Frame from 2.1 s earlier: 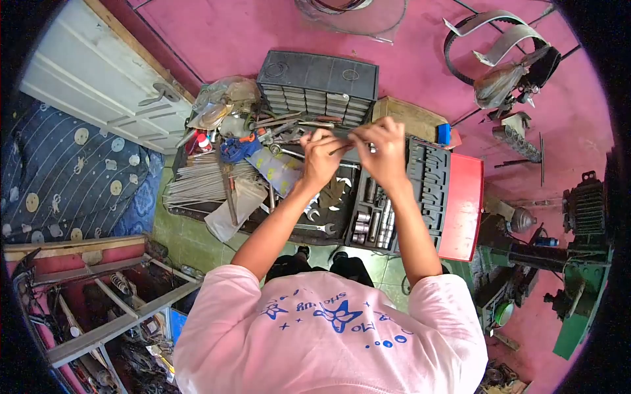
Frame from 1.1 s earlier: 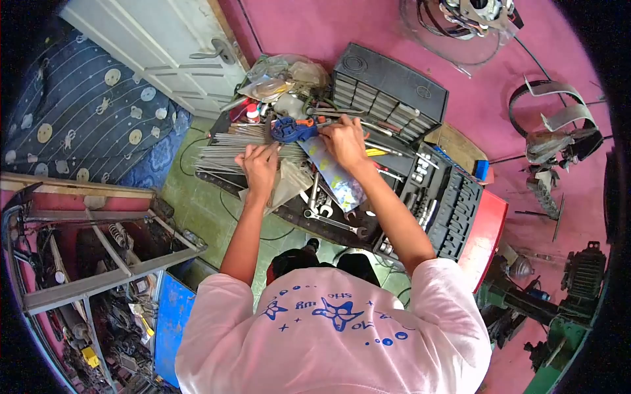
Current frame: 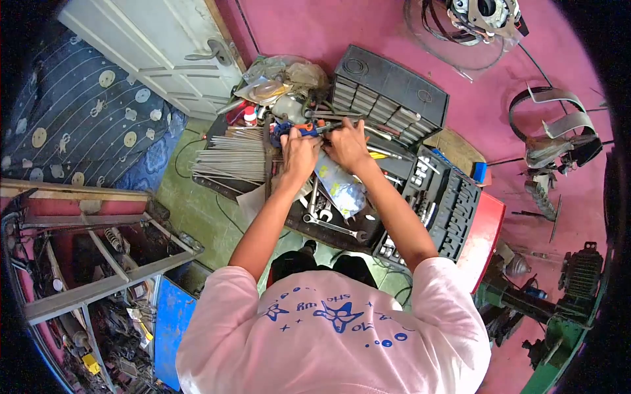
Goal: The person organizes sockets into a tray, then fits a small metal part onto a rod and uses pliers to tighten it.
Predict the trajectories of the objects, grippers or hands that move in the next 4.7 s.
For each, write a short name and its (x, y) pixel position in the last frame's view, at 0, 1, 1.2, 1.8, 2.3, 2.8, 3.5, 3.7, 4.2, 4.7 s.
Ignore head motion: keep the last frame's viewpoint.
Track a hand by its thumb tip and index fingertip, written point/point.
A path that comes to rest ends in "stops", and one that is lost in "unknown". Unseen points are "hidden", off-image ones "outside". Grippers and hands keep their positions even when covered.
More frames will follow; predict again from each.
blue and yellow plastic packet: (339, 183) (339, 183) (339, 183) (319, 182) (335, 86) (303, 105) (293, 109) stops
yellow-handled adjustable wrench: (378, 155) (378, 155) (378, 155) (378, 155) hidden hidden (377, 144) (380, 145) (377, 178) (377, 178)
thin metal rod: hidden hidden hidden hidden hidden hidden hidden hidden (380, 156) (417, 160)
left hand: (319, 145)/(319, 140) (331, 185)/(333, 179) (327, 190)/(329, 183) (312, 159)/(317, 156) (318, 78)/(326, 72) (289, 116)/(294, 109) (366, 144)/(368, 135) (369, 143)/(371, 134) (364, 143)/(365, 140) (369, 134)/(375, 129)
right hand: (331, 147)/(331, 142) (350, 176)/(349, 160) (352, 171)/(354, 159) (331, 187)/(338, 178) (351, 107)/(351, 102) (343, 118)/(342, 111) (384, 153)/(389, 141) (387, 155)/(391, 144) (389, 147)/(389, 141) (381, 138)/(383, 137)

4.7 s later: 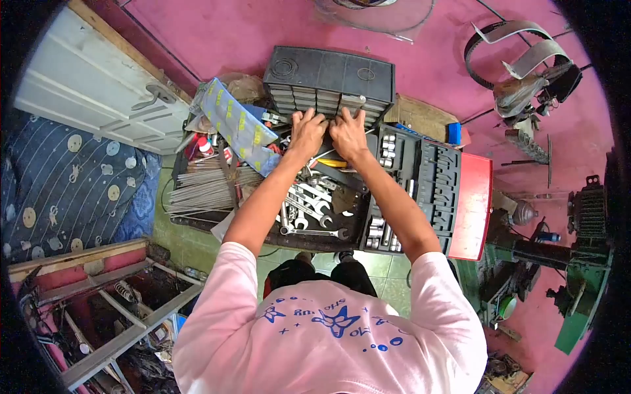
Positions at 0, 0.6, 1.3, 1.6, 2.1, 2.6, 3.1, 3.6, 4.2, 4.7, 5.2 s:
locking pliers: hidden (320, 135) (352, 151) (364, 166) (367, 168) (380, 158) (442, 144) (532, 168) (572, 189) (572, 176) (563, 170)
left hand: (321, 131)/(326, 123) (360, 164)/(366, 162) (343, 166)/(346, 156) (358, 176)/(368, 152) (359, 176)/(360, 163) (376, 166)/(373, 153) (436, 153)/(438, 137) (520, 166)/(529, 156) (568, 175)/(575, 182) (572, 165)/(578, 168) (564, 162)/(569, 162)
right hand: (334, 131)/(337, 129) (377, 175)/(378, 169) (365, 188)/(373, 159) (372, 186)/(373, 153) (377, 177)/(376, 166) (387, 169)/(384, 159) (439, 161)/(448, 152) (521, 177)/(533, 175) (562, 199)/(568, 198) (565, 187)/(568, 184) (556, 178)/(558, 179)

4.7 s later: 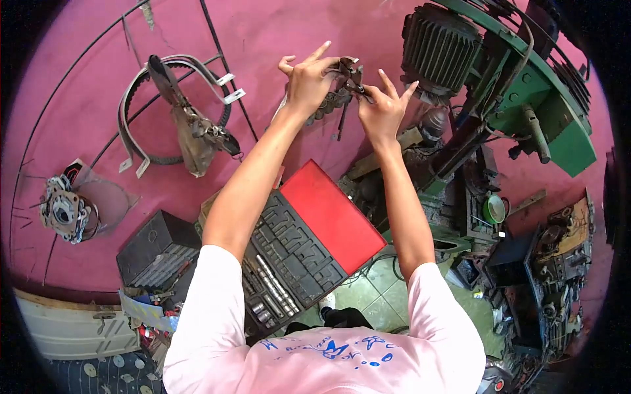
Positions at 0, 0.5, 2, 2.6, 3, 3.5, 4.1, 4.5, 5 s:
thin metal rod: (189, 277) (189, 277) (189, 277) (189, 277) (189, 277) (189, 277) (207, 324) stops
left hand: (334, 70)/(343, 61) (340, 75)/(346, 66) (321, 103)/(321, 98) (167, 252)/(162, 247) (159, 297)/(157, 292) (178, 313)/(178, 310) (189, 313)/(185, 306) (186, 317)/(178, 308) (181, 319)/(173, 309)
right hand: (362, 94)/(359, 88) (354, 98)/(358, 95) (330, 101)/(332, 96) (174, 251)/(166, 246) (170, 291)/(164, 287) (196, 297)/(191, 295) (200, 309)/(195, 304) (197, 309)/(187, 302) (192, 312)/(176, 303)

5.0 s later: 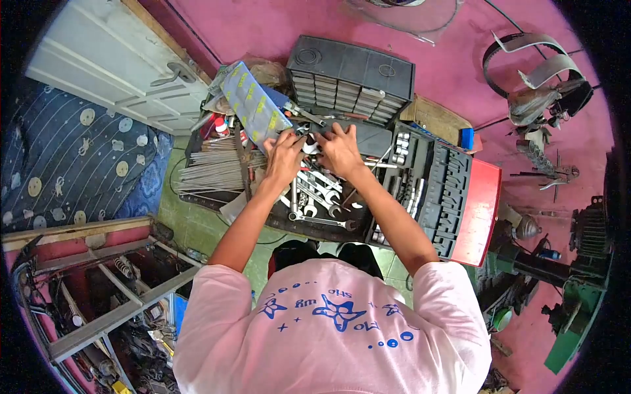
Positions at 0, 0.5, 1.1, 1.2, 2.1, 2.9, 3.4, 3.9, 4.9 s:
dark metal puller tool: hidden (349, 146) (418, 160) (442, 159) (576, 174) (558, 166) (543, 163) (539, 162) (529, 165)
left hand: (301, 153)/(304, 138) (341, 145)/(344, 131) (422, 164)/(437, 165) (450, 166)/(470, 167) (592, 183)/(596, 192) (578, 166)/(584, 175) (559, 158)/(566, 166) (556, 156)/(563, 163) (504, 184)/(507, 182)
right hand: (324, 161)/(317, 137) (358, 153)/(366, 140) (427, 175)/(440, 165) (455, 175)/(470, 168) (587, 199)/(592, 197) (574, 183)/(578, 182) (558, 178)/(561, 178) (555, 175)/(559, 176) (509, 191)/(511, 186)

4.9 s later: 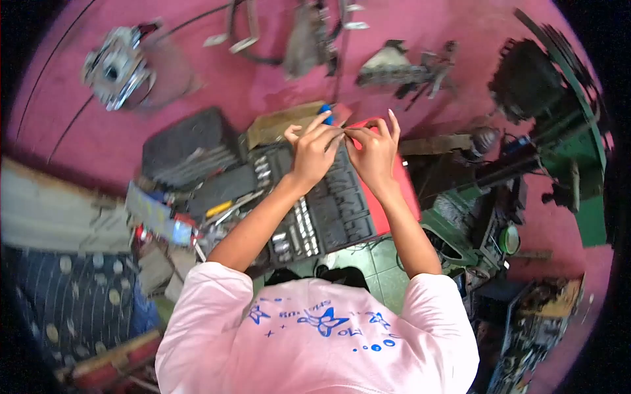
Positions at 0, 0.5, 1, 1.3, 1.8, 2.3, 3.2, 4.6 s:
T-shaped tool with silver head and black handle: hidden hidden hidden hidden (201, 227) (199, 207) (227, 186) (402, 32)
left hand: (339, 136)/(341, 132) (234, 216)/(232, 211) (200, 238)/(199, 231) (199, 234)/(198, 228) (199, 231)/(198, 226) (195, 215)/(192, 209) (223, 193)/(217, 182) (384, 30)/(394, 26)
right hand: (350, 138)/(348, 132) (241, 213)/(240, 209) (214, 230)/(212, 227) (205, 229)/(202, 224) (207, 227)/(203, 221) (207, 212)/(197, 196) (235, 199)/(228, 179) (408, 39)/(407, 24)

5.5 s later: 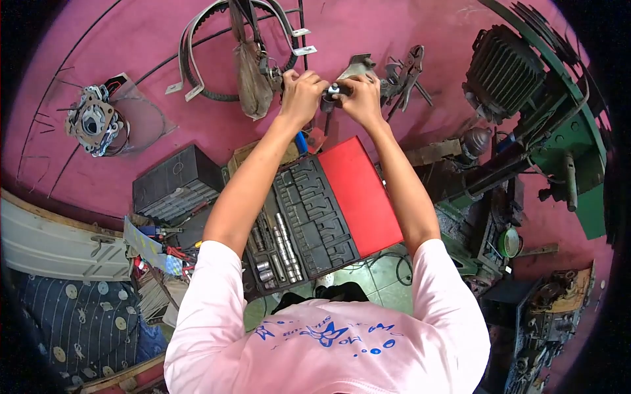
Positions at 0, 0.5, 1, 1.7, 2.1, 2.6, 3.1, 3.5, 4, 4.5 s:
T-shaped tool with silver head and black handle: (333, 91) (374, 32) (381, 32) (353, 73) (347, 87) (345, 83) (340, 88) (343, 88) stops
left hand: (317, 91)/(325, 87) (352, 26)/(362, 26) (358, 25)/(366, 25) (341, 78)/(342, 76) (347, 100)/(347, 98) (330, 80)/(337, 77) (342, 90)/(342, 77) stops
right hand: (338, 96)/(336, 84) (373, 40)/(377, 24) (381, 39)/(385, 25) (358, 78)/(356, 64) (356, 91)/(345, 79) (351, 90)/(349, 75) (349, 88)/(342, 75) (354, 89)/(345, 78) stops

